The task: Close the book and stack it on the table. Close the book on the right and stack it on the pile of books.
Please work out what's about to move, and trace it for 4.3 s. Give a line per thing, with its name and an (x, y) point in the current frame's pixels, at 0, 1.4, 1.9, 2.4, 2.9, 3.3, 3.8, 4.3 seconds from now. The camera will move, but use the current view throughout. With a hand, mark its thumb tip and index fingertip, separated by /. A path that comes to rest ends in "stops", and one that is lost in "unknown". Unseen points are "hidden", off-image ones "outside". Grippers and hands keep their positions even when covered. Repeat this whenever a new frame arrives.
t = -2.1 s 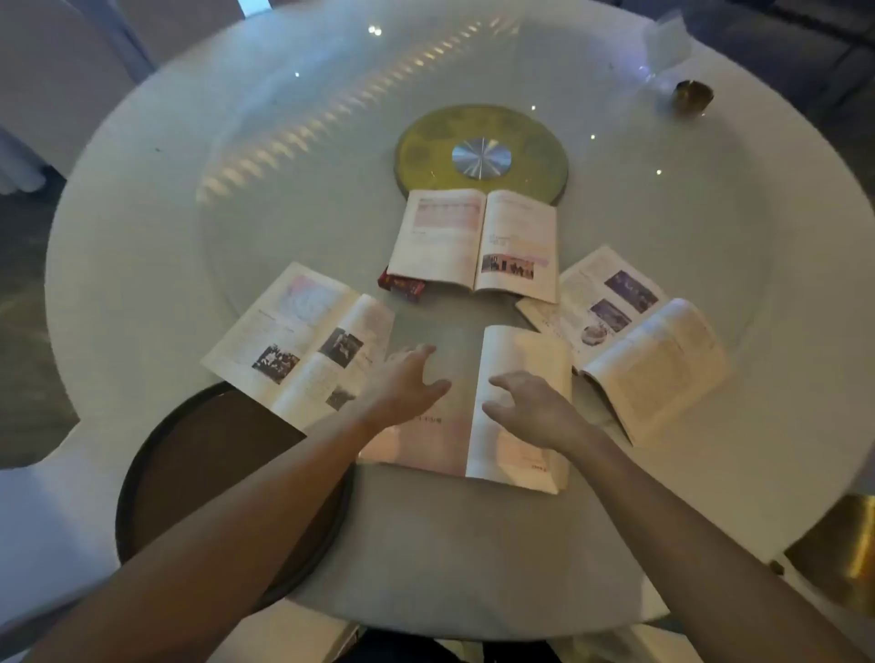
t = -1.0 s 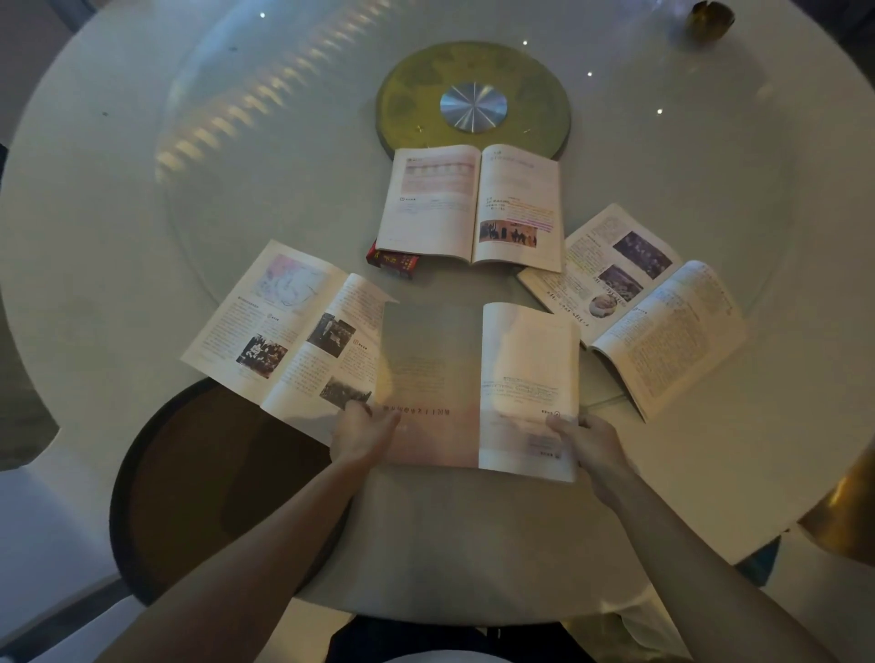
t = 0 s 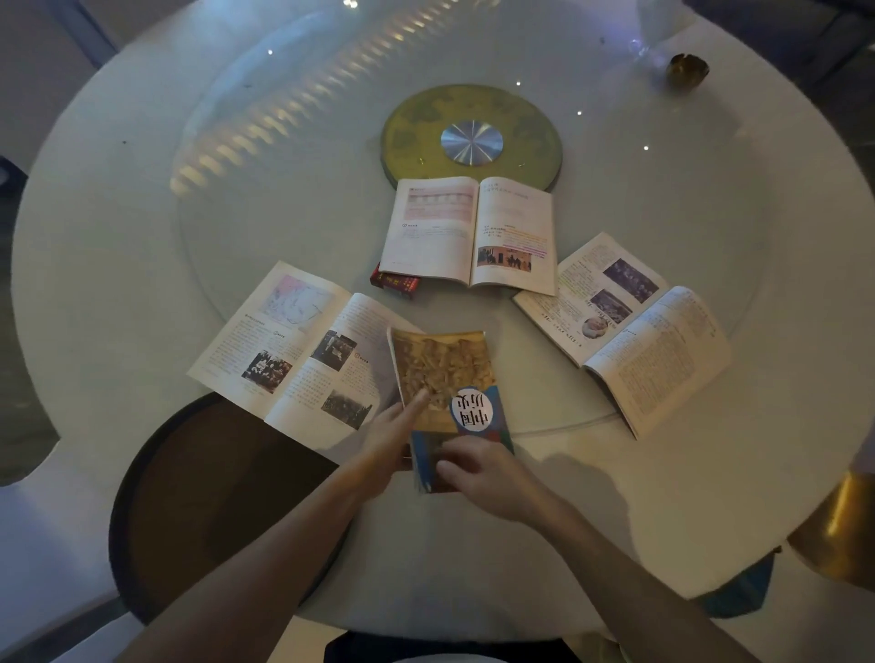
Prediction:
Chinese history textbook with ochre cover: (448, 403) (501, 456) (493, 414) (486, 402) (470, 396) stops
world history textbook with blue-green cover: (626, 329) (626, 329) (626, 329) (626, 329) (626, 329) (626, 330) (679, 360) (725, 397)
left hand: (425, 400)/(431, 405) (462, 414)/(458, 401) (446, 392)/(447, 391) (452, 390)/(447, 390) (575, 351)/(561, 353) (626, 366)/(618, 371) (639, 392)/(618, 401) (624, 386)/(625, 395)
right hand: (445, 460)/(438, 454) (549, 420)/(533, 394) (540, 395)/(534, 373) (531, 369)/(527, 360) (670, 334)/(671, 332) (700, 381)/(694, 400) (763, 389)/(760, 372) (832, 411)/(812, 390)

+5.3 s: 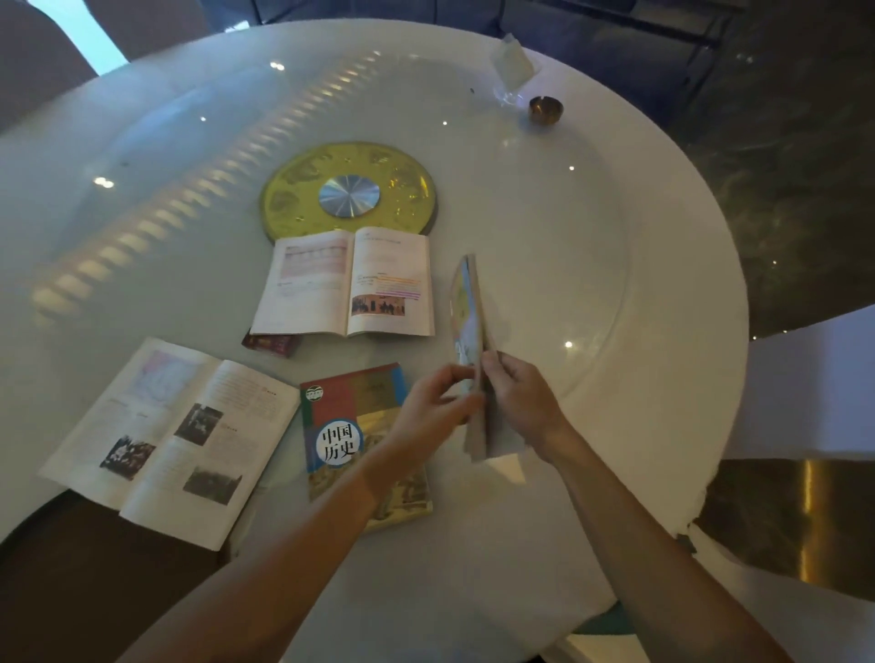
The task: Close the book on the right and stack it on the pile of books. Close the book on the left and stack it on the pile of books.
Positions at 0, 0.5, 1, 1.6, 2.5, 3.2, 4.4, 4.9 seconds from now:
world history textbook with blue-green cover: (472, 355) (405, 393) (366, 442) (360, 450) (357, 474) stops
world history textbook with tan cover: (178, 437) (178, 437) (178, 437) (178, 437) (191, 435) (146, 423) (256, 382) (334, 411)
left hand: (477, 395)/(482, 382) (349, 423)/(353, 422) (314, 462)/(314, 455) (314, 475)/(321, 483) (133, 508)/(142, 512) (52, 493)/(73, 496) (171, 451)/(161, 415) (252, 453)/(262, 442)
right hand: (485, 351)/(469, 370) (431, 387)/(414, 382) (414, 441)/(402, 442) (410, 456)/(422, 457) (239, 392)/(255, 377) (176, 344)/(179, 362) (238, 351)/(249, 354) (338, 387)/(331, 382)

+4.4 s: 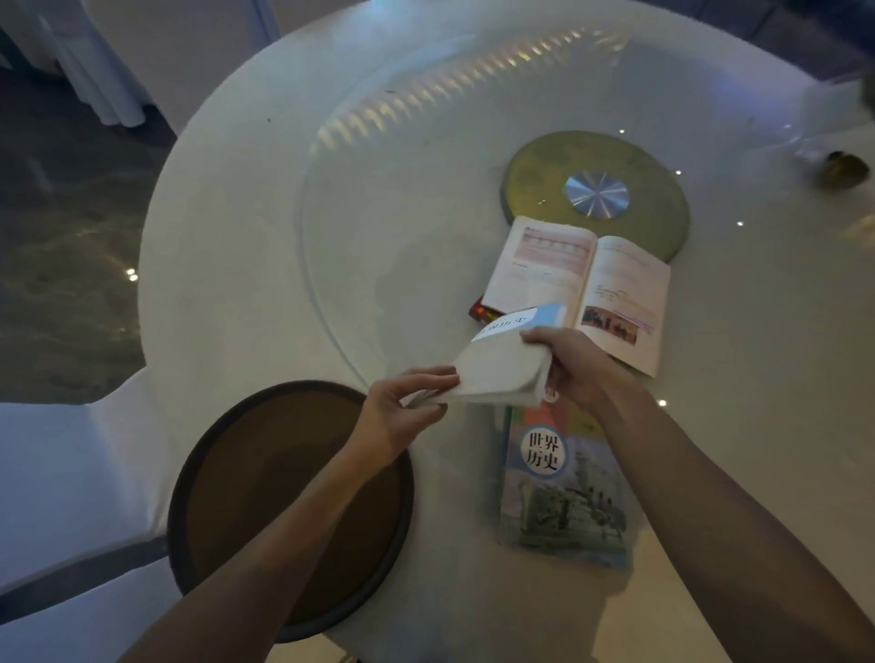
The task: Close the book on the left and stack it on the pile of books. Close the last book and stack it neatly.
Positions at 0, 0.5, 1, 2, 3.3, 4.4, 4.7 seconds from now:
world history textbook with tan cover: (499, 362) (547, 417) (558, 463) (548, 458) (539, 491) stops
Chinese history textbook with horses on cover: (581, 290) (581, 290) (581, 290) (581, 290) (599, 275) (600, 338) (617, 377)
left hand: (445, 410)/(456, 375) (492, 435)/(492, 425) (522, 475)/(521, 471) (529, 436)/(516, 451) (532, 269)/(534, 265) (567, 308)/(566, 303) (617, 409)/(621, 403)
right hand: (519, 333)/(515, 337) (603, 409)/(591, 399) (622, 467)/(611, 463) (625, 452)/(635, 462) (649, 307)/(640, 314) (660, 366)/(649, 339) (641, 364)/(613, 372)

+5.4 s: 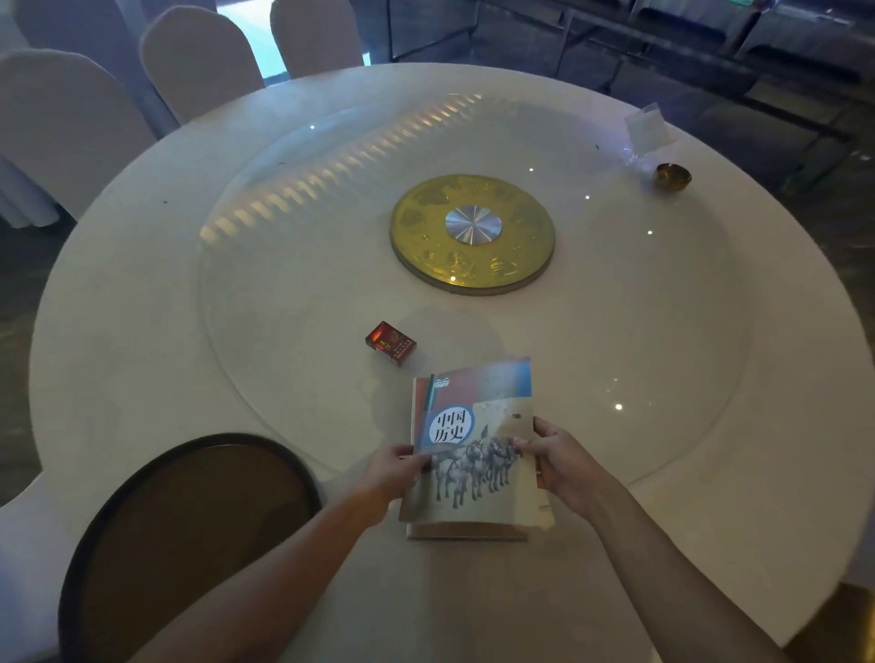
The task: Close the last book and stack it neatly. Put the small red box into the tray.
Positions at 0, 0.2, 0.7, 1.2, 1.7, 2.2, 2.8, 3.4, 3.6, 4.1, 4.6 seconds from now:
Chinese history textbook with horses on cover: (477, 444) (471, 466) (465, 457) (467, 462) (468, 459) (477, 420) (471, 414) stops
small red box: (391, 342) (391, 342) (391, 342) (391, 342) (391, 342) (391, 342) (392, 339) (388, 342) (380, 354) (289, 432) (246, 493)
left hand: (430, 459)/(424, 459) (426, 483)/(425, 476) (420, 483)/(420, 469) (422, 483)/(420, 472) (415, 481)/(423, 469) (428, 442)/(435, 432) (387, 347)/(370, 340) (382, 351)/(384, 348) (366, 359)/(366, 353) (264, 438)/(271, 427) (226, 494)/(231, 480)
right hand: (514, 447)/(502, 424) (509, 471)/(502, 459) (503, 464)/(511, 467) (511, 474)/(509, 479) (513, 467)/(508, 468) (519, 432)/(517, 432) (456, 351)/(457, 344) (400, 346)/(396, 346) (386, 353)/(387, 356) (284, 439)/(285, 447) (238, 499)/(251, 501)

